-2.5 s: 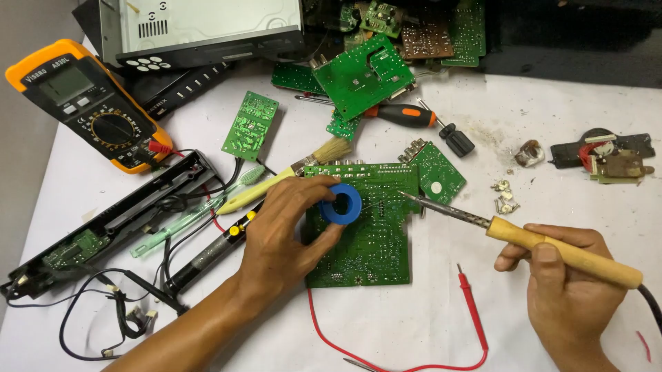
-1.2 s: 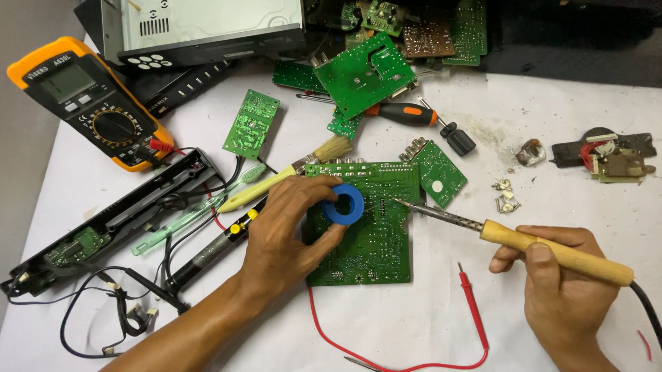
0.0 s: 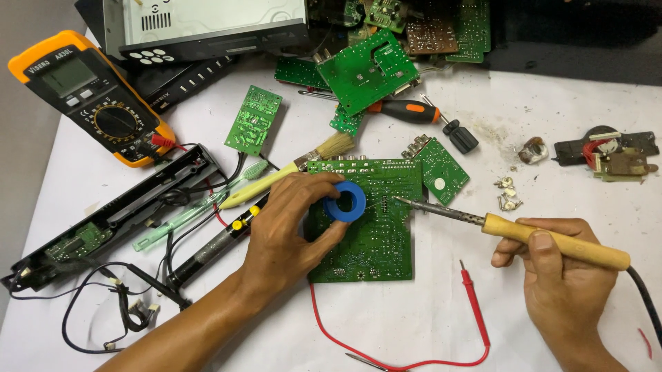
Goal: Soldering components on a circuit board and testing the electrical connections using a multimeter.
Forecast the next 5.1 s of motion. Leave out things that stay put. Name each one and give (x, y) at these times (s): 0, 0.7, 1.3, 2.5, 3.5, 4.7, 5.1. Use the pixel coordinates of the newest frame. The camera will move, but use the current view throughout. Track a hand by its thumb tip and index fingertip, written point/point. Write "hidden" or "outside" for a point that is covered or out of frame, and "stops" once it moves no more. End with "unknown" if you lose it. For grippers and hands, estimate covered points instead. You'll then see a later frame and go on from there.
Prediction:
blue solder wire spool: (344, 202) (345, 201) (336, 199) (397, 364) (357, 202) (362, 199) (368, 204)
wooden-handled soldering iron: (511, 231) (514, 230) (529, 225) (545, 222) (532, 231) (546, 228) (544, 231)
left hand: (347, 215)/(335, 196) (348, 215)/(336, 196) (338, 213)/(324, 190) (395, 360)/(404, 346) (359, 214)/(352, 196) (368, 214)/(353, 190) (370, 217)/(362, 196)
right hand: (537, 230)/(529, 229) (542, 231)/(534, 229) (562, 229)/(551, 224) (577, 223)/(562, 220) (563, 231)/(554, 227) (579, 231)/(573, 227) (571, 232)/(564, 229)

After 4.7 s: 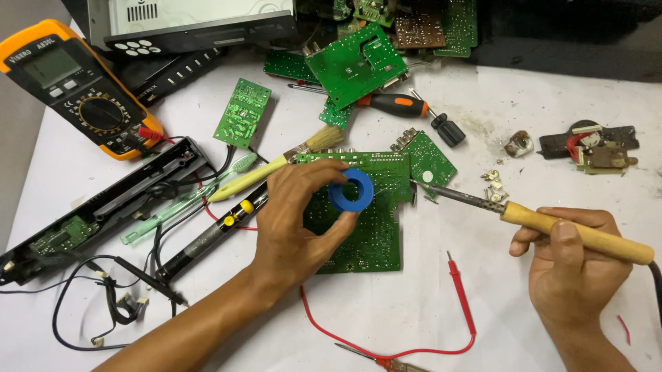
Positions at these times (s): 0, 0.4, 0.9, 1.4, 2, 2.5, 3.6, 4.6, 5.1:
wooden-handled soldering iron: (531, 219) (529, 222) (519, 222) (513, 223) stops
right hand: (562, 221)/(556, 218) (554, 223)/(548, 220) (549, 224)/(541, 219) (542, 225)/(537, 221) stops

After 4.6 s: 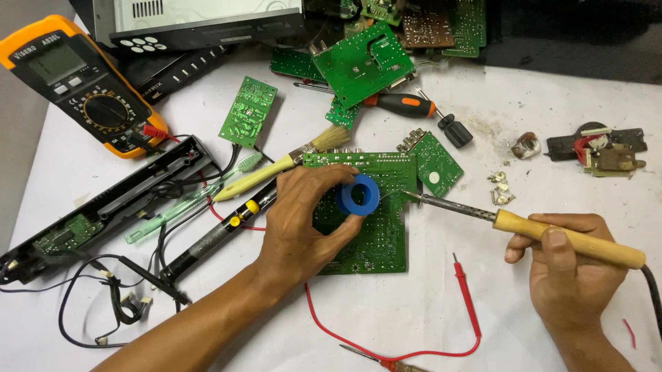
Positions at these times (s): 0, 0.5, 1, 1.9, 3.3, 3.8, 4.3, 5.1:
wooden-handled soldering iron: (521, 227) (521, 226) (521, 224) (521, 224) (527, 226) (521, 226) (521, 227) (539, 228)
right hand: (553, 229)/(546, 224) (551, 228)/(544, 224) (550, 229)/(545, 221) (552, 228)/(545, 221) (558, 229)/(551, 222) (549, 229)/(542, 223) (549, 230)/(544, 224) (571, 228)/(561, 224)

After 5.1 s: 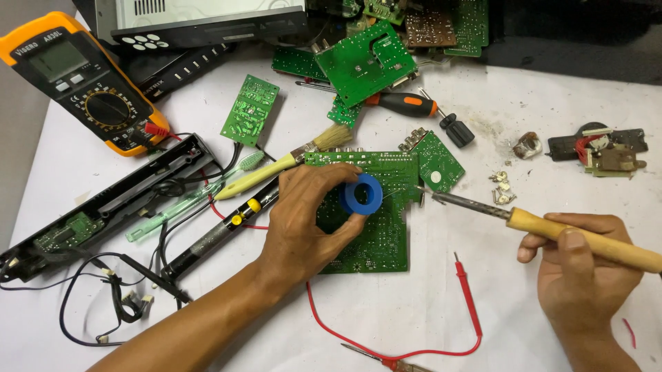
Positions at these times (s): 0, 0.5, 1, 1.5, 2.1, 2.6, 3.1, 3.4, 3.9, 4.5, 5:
blue solder wire spool: (362, 193) (359, 191) (276, 152) (292, 297) (309, 267) (294, 246) (292, 246) stops
wooden-handled soldering iron: (540, 227) (579, 223) (620, 218) (592, 225) (576, 230) (514, 253) (503, 261) (490, 271) (464, 281) (457, 283) (457, 283)
large green notched circuit board: (360, 213) (360, 213) (360, 213) (360, 217) (372, 203) stops
left hand: (363, 208)/(355, 181) (361, 203)/(350, 175) (298, 172)/(253, 129) (287, 308)/(302, 284) (303, 281)/(311, 249) (292, 261)/(290, 228) (292, 259)/(290, 229) (290, 261)/(290, 231) stops

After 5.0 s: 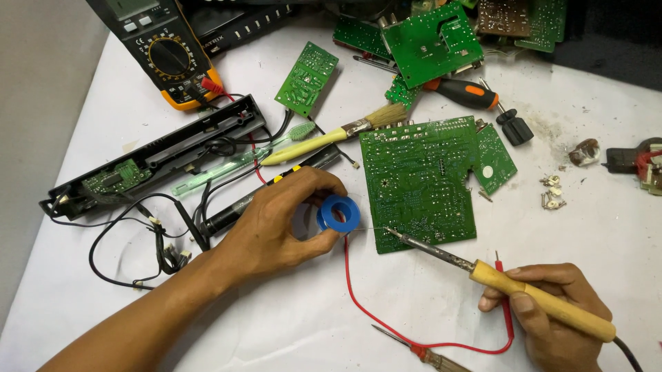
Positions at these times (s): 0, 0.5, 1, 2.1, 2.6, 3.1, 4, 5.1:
wooden-handled soldering iron: (495, 279) (495, 279) (495, 279) (498, 280) (495, 280) (494, 279) (510, 275) (501, 279)
right hand: (517, 291)/(518, 274) (515, 291)/(519, 274) (516, 292)/(518, 276) (518, 294)/(519, 275) (516, 293)/(516, 275) (516, 293)/(516, 274) (534, 287)/(533, 271) (524, 290)/(523, 273)

